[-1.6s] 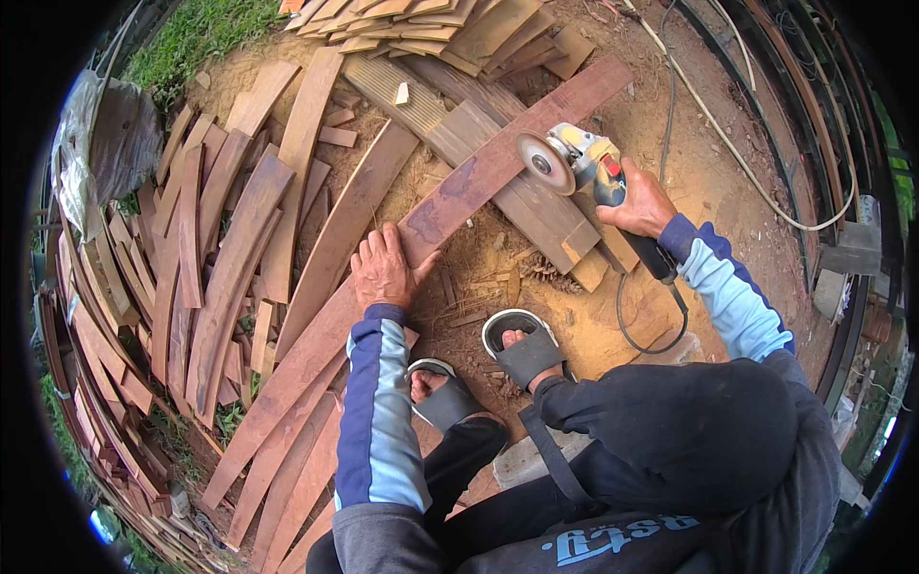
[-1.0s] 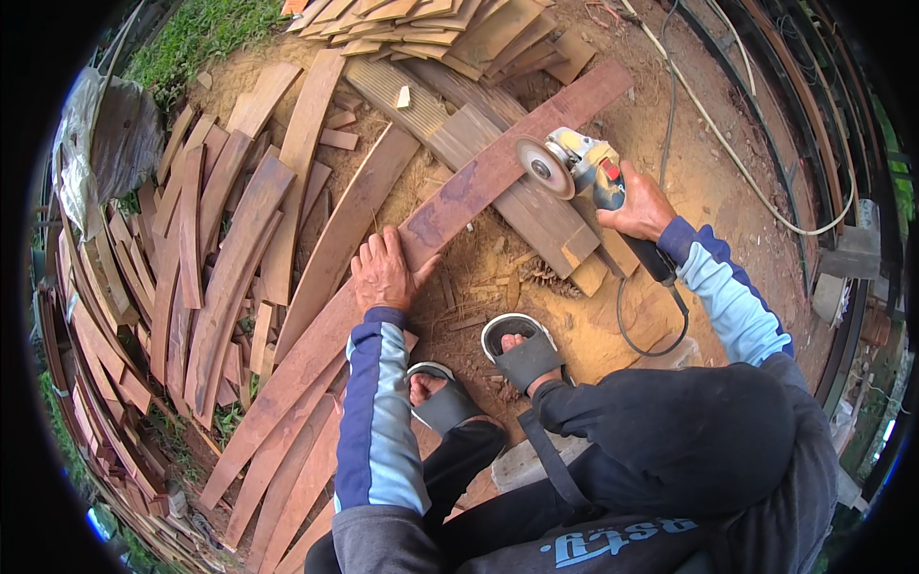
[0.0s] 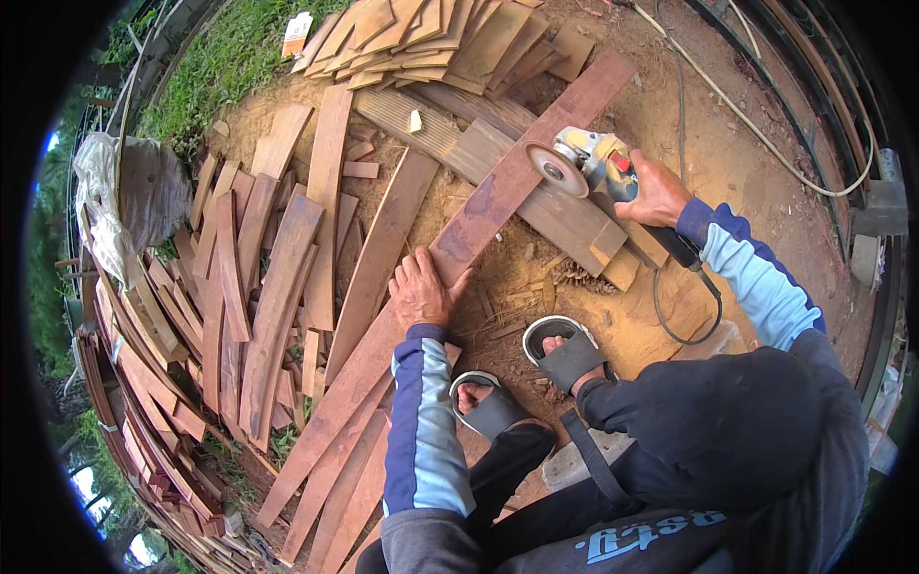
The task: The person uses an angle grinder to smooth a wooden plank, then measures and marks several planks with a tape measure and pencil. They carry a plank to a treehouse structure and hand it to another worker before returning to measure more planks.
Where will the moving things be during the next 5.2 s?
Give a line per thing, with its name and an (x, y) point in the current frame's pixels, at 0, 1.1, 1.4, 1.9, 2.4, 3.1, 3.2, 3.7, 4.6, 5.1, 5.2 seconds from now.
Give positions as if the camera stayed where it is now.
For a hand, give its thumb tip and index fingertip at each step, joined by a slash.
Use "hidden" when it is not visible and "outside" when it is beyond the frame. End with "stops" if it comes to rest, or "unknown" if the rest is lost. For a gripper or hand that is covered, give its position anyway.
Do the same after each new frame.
angle grinder: (613, 174) (611, 174) (611, 172) (606, 166) (605, 163) (608, 163) (605, 162) (602, 159) (598, 154) stops
right hand: (623, 204)/(637, 171) (625, 203)/(637, 170) (621, 200)/(634, 167) (620, 197)/(633, 166) (616, 194)/(630, 163) (619, 196)/(632, 164) (617, 195)/(631, 163) (613, 190)/(626, 158) (610, 184)/(622, 151) stops

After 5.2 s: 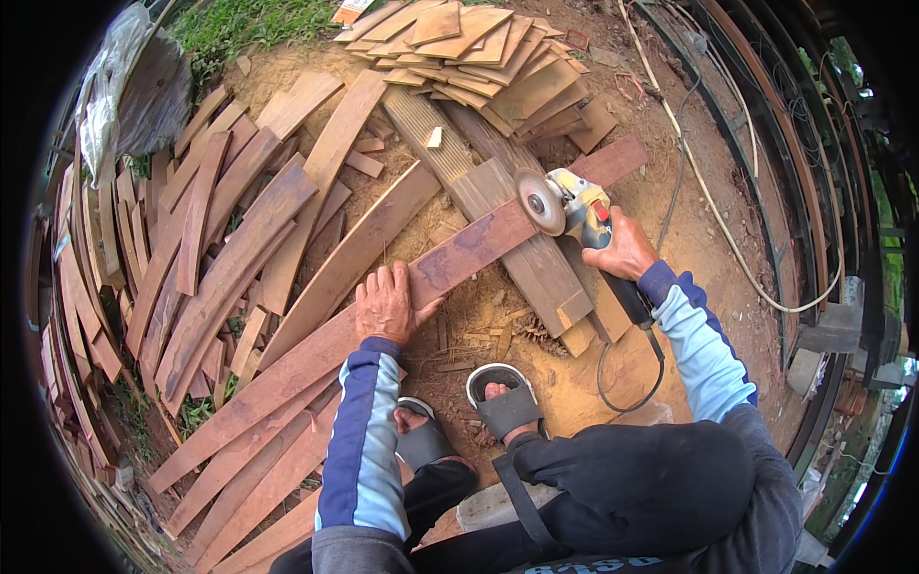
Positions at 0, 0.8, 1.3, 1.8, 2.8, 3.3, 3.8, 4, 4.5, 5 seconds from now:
angle grinder: (589, 221) (600, 239) (598, 236) (599, 239) (589, 229) (588, 222) (585, 218) (586, 220) (596, 236) (594, 237)
right hand: (592, 251)/(611, 225) (600, 270)/(619, 245) (597, 265)/(617, 239) (601, 270)/(620, 244) (592, 260)/(613, 234) (591, 252)/(610, 227) (590, 248)/(609, 222) (591, 250)/(609, 225) (598, 266)/(617, 241) (597, 267)/(616, 241)

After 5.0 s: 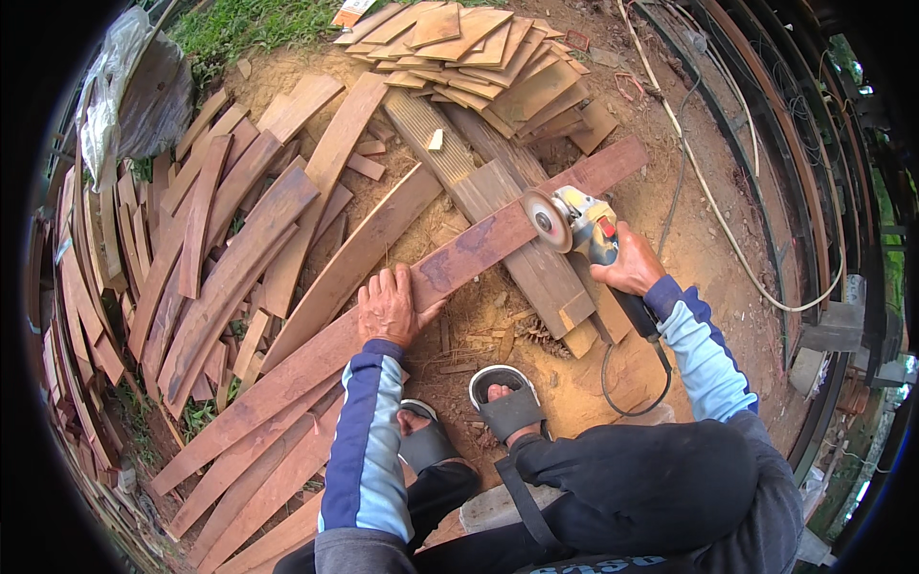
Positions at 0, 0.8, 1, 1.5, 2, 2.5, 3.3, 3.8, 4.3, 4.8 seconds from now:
angle grinder: (596, 238) (590, 231) (590, 228) (588, 224) (587, 221) (595, 216) (685, 229) (682, 234) (655, 246) (640, 261)
short reddish plank offcut: (605, 166) (605, 166) (605, 166) (605, 166) (605, 166) (605, 166) (565, 187) (231, 204) stops
left hand: (437, 305)/(402, 271) (438, 304)/(403, 270) (438, 304)/(403, 271) (438, 305)/(403, 271) (438, 304)/(404, 271) (437, 305)/(398, 269) (547, 227)/(521, 186) (210, 293)/(164, 250) (660, 337)/(630, 313) (639, 350)/(627, 320)
right hand: (599, 268)/(618, 242) (595, 260)/(613, 234) (595, 257)/(613, 232) (592, 254)/(611, 228) (590, 250)/(609, 223) (595, 246)/(612, 222) (677, 226)/(674, 227) (672, 233)/(669, 232) (653, 251)/(644, 257) (671, 266)/(629, 263)

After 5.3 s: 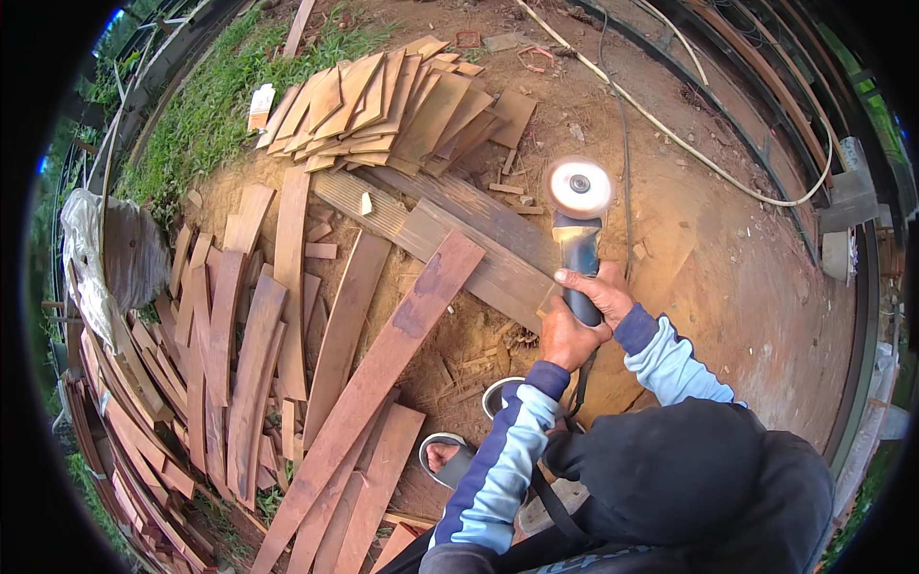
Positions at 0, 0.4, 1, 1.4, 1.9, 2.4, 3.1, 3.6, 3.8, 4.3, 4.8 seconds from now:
angle grinder: (577, 240) (596, 234) (599, 210) (595, 209) (594, 209) (594, 210) (602, 209) (593, 205) stops
long reddish plank with dark stain: (366, 385) (366, 385) (366, 385) (366, 385) (366, 385) (366, 385) (366, 385) (366, 385) (313, 475) (316, 490) (319, 525)
left hand: (605, 324)/(567, 299) (608, 322)/(572, 292) (545, 333)/(524, 320) (535, 333)/(517, 323) (525, 334)/(510, 327) (481, 344)/(451, 323) (364, 494)/(335, 475) (360, 472)/(361, 473) (345, 462)/(353, 457) (320, 488)/(322, 484) (314, 541)/(314, 538)
right hand: (564, 272)/(571, 278) (579, 258)/(580, 264) (586, 222)/(585, 226) (582, 218)/(581, 223) (581, 218)/(580, 223) (585, 217)/(583, 221) (593, 208)/(591, 213) (519, 253)/(504, 205) (465, 294)/(408, 276) (461, 315)/(410, 310) (380, 436)/(334, 424)

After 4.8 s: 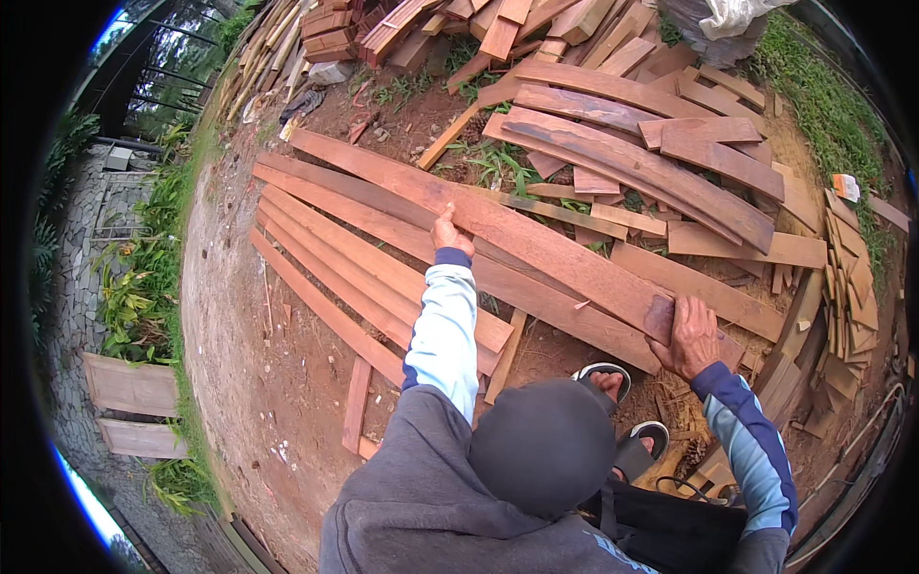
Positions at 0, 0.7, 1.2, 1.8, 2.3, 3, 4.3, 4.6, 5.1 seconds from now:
long reddish plank with dark stain: (467, 210) (529, 227) (492, 218) (427, 214) hidden hidden hidden hidden hidden
left hand: (452, 204)/(453, 204) (487, 243)/(491, 247) (421, 218)/(465, 205) (443, 298)/(543, 269) unknown
right hand: (657, 341)/(676, 299) (632, 316)/(647, 279) (679, 368)/(695, 323) outside/(809, 524) unknown

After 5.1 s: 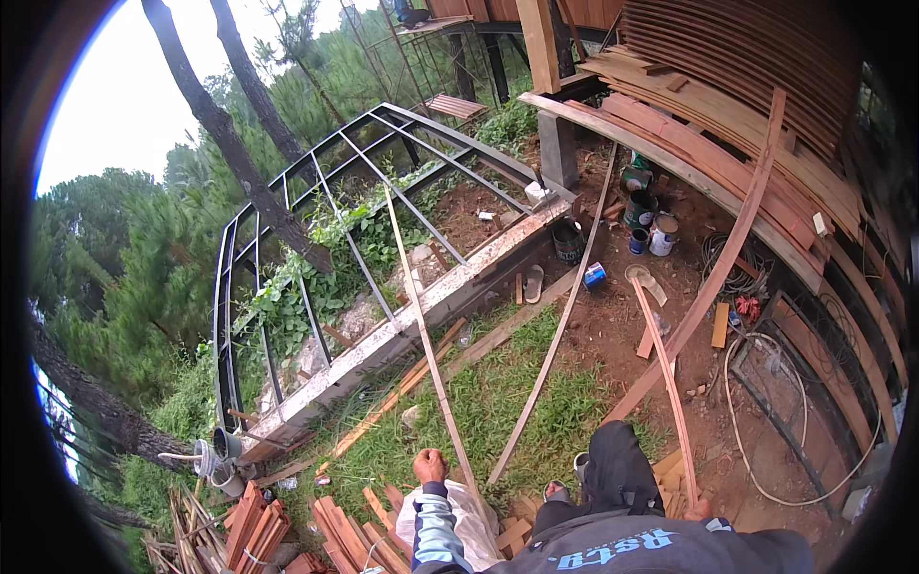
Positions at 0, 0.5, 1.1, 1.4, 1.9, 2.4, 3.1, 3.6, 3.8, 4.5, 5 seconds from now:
long reddish plank with dark stain: (681, 423) (648, 353) (620, 278) (599, 249) (578, 208) (522, 147) (491, 93) (487, 73) (483, 65) stops
left hand: (434, 453)/(440, 455) (507, 469)/(501, 474) (480, 199)/(478, 199) (413, 97)/(406, 79) (399, 86)/(399, 71) (522, 143)/(532, 159) (502, 92)/(506, 95) (494, 70)/(497, 74) (488, 62)/(492, 66) (489, 59)/(492, 62) (485, 58)/(487, 60)
right hand: (687, 511)/(690, 509) (673, 422)/(679, 422) (659, 340)/(659, 331) (632, 297)/(635, 287) (600, 237)/(605, 231) (536, 158)/(537, 160) (542, 14)/(549, 7) (523, 7)/(525, 1) (535, 6)/(534, 2) (522, 38)/(528, 37) (496, 51)/(503, 54)

